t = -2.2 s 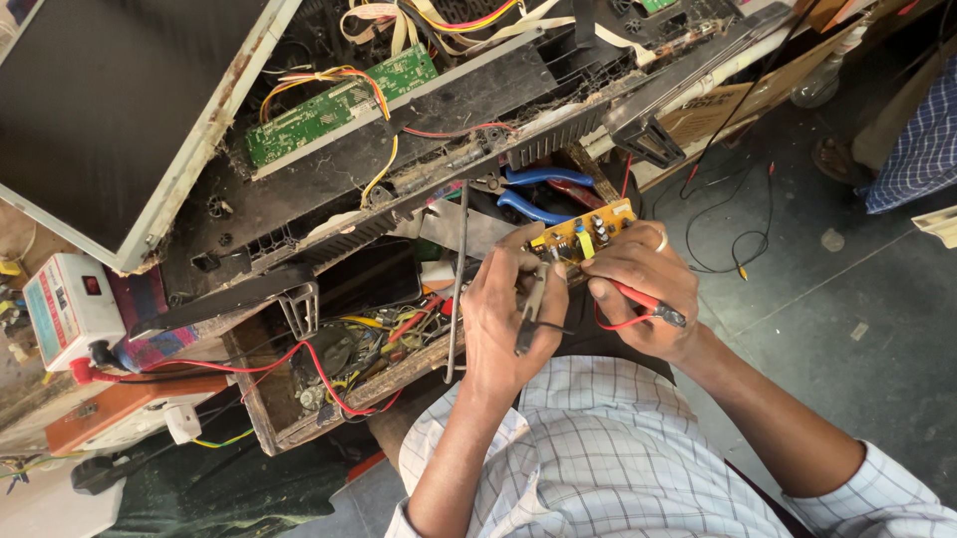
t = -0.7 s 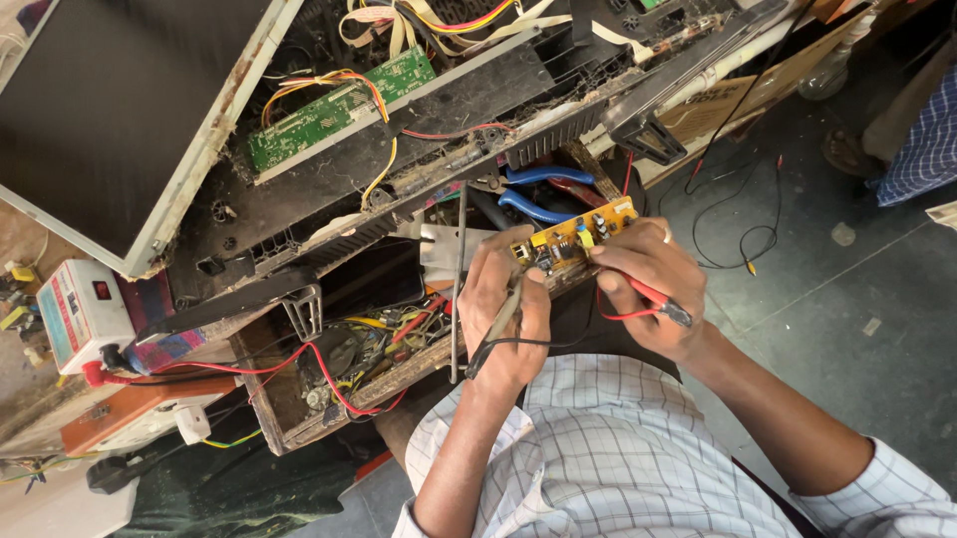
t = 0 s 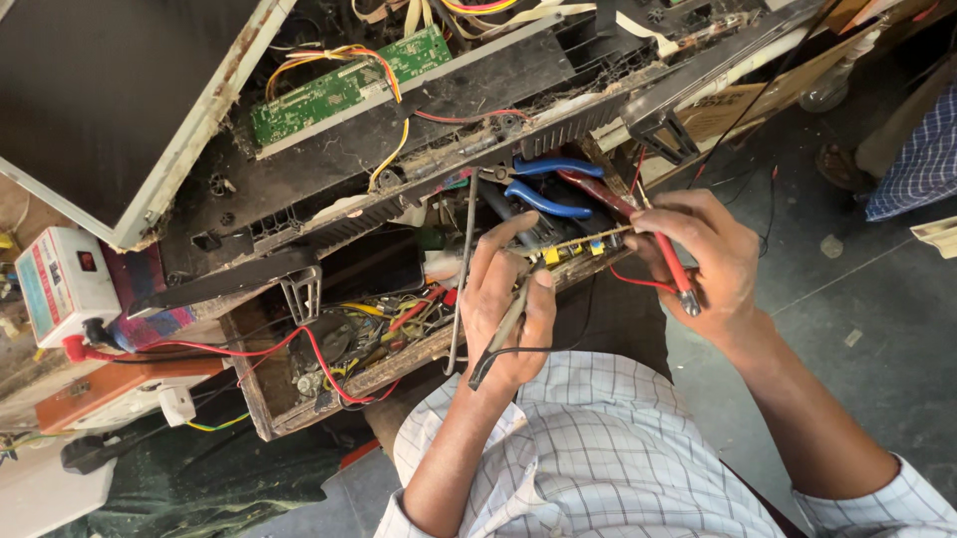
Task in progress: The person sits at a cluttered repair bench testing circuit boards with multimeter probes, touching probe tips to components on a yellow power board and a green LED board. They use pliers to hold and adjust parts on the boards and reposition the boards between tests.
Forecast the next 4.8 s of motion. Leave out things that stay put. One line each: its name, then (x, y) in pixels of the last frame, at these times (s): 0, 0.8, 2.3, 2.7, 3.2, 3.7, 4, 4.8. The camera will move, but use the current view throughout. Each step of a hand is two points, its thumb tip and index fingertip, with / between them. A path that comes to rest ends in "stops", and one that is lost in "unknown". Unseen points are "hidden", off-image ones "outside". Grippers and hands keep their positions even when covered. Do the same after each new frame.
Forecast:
small yellow and green circuit board: (580, 245) (603, 232) (602, 228) (602, 228) (598, 229) (599, 227) (599, 227) (603, 251)
red test probe: (671, 260) (699, 274) (668, 285) (664, 289) (642, 306) (642, 299) (642, 297) (686, 306)
grey and black test probe: (504, 329) (499, 333) (509, 302) (512, 304) (500, 303) (510, 301) (510, 300) (524, 346)
left hand: (543, 270)/(527, 272) (539, 276)/(523, 265) (551, 276)/(547, 264) (550, 276)/(546, 263) (543, 270)/(541, 259) (552, 266)/(534, 265) (553, 268)/(541, 260) (556, 302)/(552, 298)
right hand: (626, 235)/(639, 211) (646, 247)/(671, 230) (619, 264)/(625, 250) (610, 274)/(616, 258) (588, 289)/(592, 272) (591, 280)/(595, 263) (594, 278)/(596, 262) (647, 288)/(649, 250)

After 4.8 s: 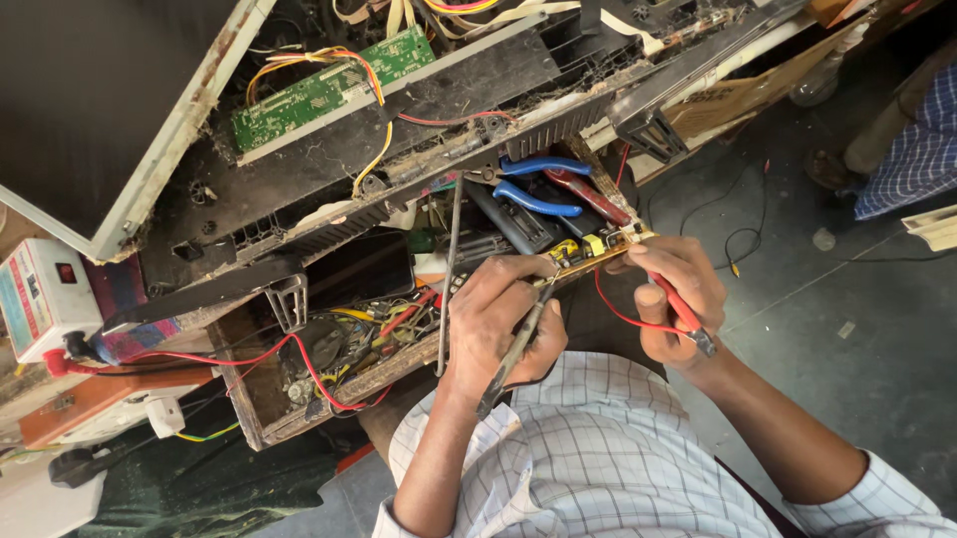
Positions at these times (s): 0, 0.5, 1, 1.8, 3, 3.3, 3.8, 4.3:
small yellow and green circuit board: (594, 251) (580, 231) (579, 227) stops
red test probe: (677, 305) (646, 279) (625, 292) (623, 289) (628, 276) stops
grey and black test probe: (516, 348) (513, 318) (501, 309) (500, 307) (500, 303) (501, 306) (499, 301) (499, 296)
left hand: (547, 303)/(543, 299) (542, 273)/(529, 268) (537, 268)/(530, 255) (537, 268)/(527, 260) (537, 265)/(527, 261) (543, 266)/(532, 259) (540, 264)/(527, 262) (539, 260)/(529, 254)
right hand: (639, 287)/(640, 249) (605, 267)/(611, 238) (578, 272)/(581, 258) (574, 274)/(577, 257) (581, 263)/(586, 247) (579, 265)/(584, 247) (579, 264)/(581, 244) (577, 264)/(575, 245)

